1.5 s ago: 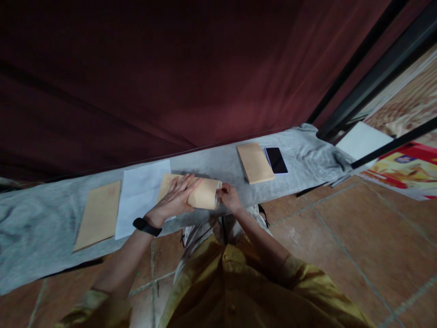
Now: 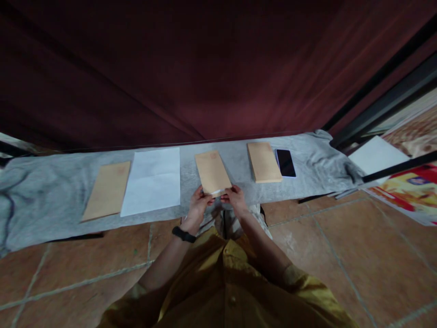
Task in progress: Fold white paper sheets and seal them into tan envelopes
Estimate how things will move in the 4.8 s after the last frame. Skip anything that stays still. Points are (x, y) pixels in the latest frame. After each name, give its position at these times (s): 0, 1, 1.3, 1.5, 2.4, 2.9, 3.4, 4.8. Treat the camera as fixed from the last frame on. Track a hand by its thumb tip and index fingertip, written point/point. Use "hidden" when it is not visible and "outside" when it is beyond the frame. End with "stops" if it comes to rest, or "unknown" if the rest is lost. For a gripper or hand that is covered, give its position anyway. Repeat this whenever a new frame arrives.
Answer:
left hand: (214, 196)/(211, 187) (213, 192)/(208, 189) (215, 191)/(210, 189) (218, 190)/(214, 188) (218, 193)/(212, 190) (212, 195)/(208, 185) (224, 195)/(223, 183) (222, 208)/(226, 194)
right hand: (223, 188)/(227, 189) (224, 189)/(225, 188) (228, 188)/(228, 189) (230, 188)/(231, 190) (225, 190)/(222, 180) (225, 192)/(221, 183) (225, 193)/(222, 184) (214, 177)/(209, 170)

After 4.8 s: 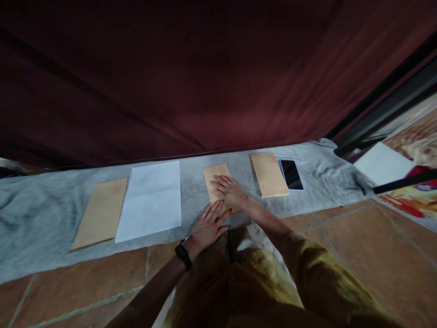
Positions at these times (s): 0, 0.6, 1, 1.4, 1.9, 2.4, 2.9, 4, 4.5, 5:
left hand: (227, 228)/(231, 211) (227, 228)/(231, 211) (227, 228)/(230, 212) (223, 203)/(229, 194) (231, 193)/(231, 182) (227, 191)/(228, 179) (225, 207)/(228, 195) (221, 221)/(226, 214) stops
right hand: (217, 193)/(212, 184) (217, 188)/(213, 178) (230, 209)/(225, 198) (232, 212)/(227, 202) (232, 212)/(227, 203) (233, 212)/(227, 203) (233, 212)/(226, 203) (234, 216)/(228, 210) (234, 214)/(232, 213) (235, 212)/(233, 212)

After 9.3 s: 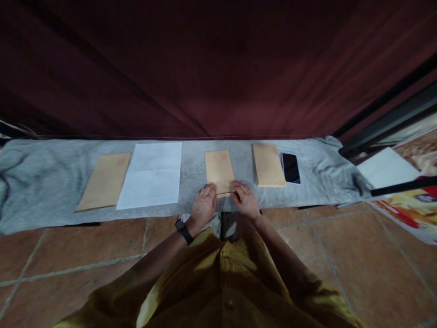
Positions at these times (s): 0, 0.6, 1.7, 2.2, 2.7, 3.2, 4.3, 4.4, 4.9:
left hand: (215, 196)/(217, 190) (214, 196)/(217, 195) (218, 212)/(225, 200) (220, 213)/(227, 200) (221, 216)/(225, 200) (220, 216)/(220, 200) (220, 214)/(222, 197) (221, 216)/(220, 197) (218, 216)/(214, 197)
right hand: (233, 194)/(231, 194) (233, 194)/(231, 193) (219, 210)/(216, 196) (223, 210)/(224, 194) (226, 210)/(226, 195) (231, 208)/(231, 194) (226, 208)/(228, 195) (228, 208)/(230, 194) (232, 207)/(233, 194)

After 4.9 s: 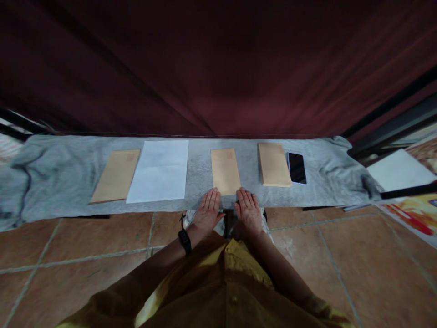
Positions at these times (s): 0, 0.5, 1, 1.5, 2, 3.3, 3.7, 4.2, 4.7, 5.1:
left hand: (223, 213)/(219, 194) (218, 213)/(220, 194) (224, 211)/(222, 194) (222, 208)/(222, 193) (222, 208)/(223, 193) (228, 209)/(227, 193) (226, 206)/(228, 192) (226, 208)/(227, 191) (233, 201)/(233, 182) (235, 202)/(234, 185)
right hand: (237, 204)/(238, 192) (224, 207)/(224, 194) (233, 203)/(234, 191) (237, 203)/(236, 191) (240, 202)/(236, 192) (234, 204)/(232, 192) (239, 192)/(241, 187) (237, 189)/(240, 186) (235, 180)/(242, 179) (239, 182)/(241, 179)

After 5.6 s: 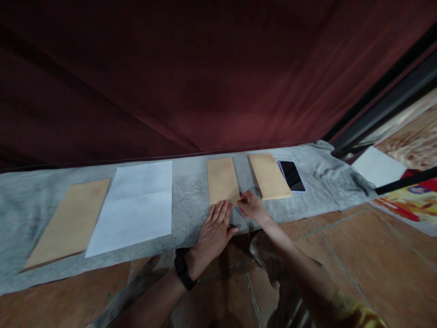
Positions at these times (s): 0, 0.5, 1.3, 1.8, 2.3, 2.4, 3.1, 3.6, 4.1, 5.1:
left hand: (235, 227)/(232, 207) (227, 224)/(229, 205) (230, 230)/(219, 208) (231, 228)/(231, 210) (223, 226)/(226, 208) (224, 227)/(223, 208) (229, 229)/(229, 209) (228, 229)/(225, 207) (232, 232)/(223, 208) (224, 228)/(220, 208)
right hand: (239, 203)/(238, 200) (224, 220)/(223, 202) (228, 226)/(237, 204) (232, 220)/(237, 204) (223, 224)/(226, 207) (224, 224)/(227, 207) (233, 217)/(232, 205) (225, 225)/(225, 207) (231, 224)/(234, 205) (225, 225)/(225, 207)

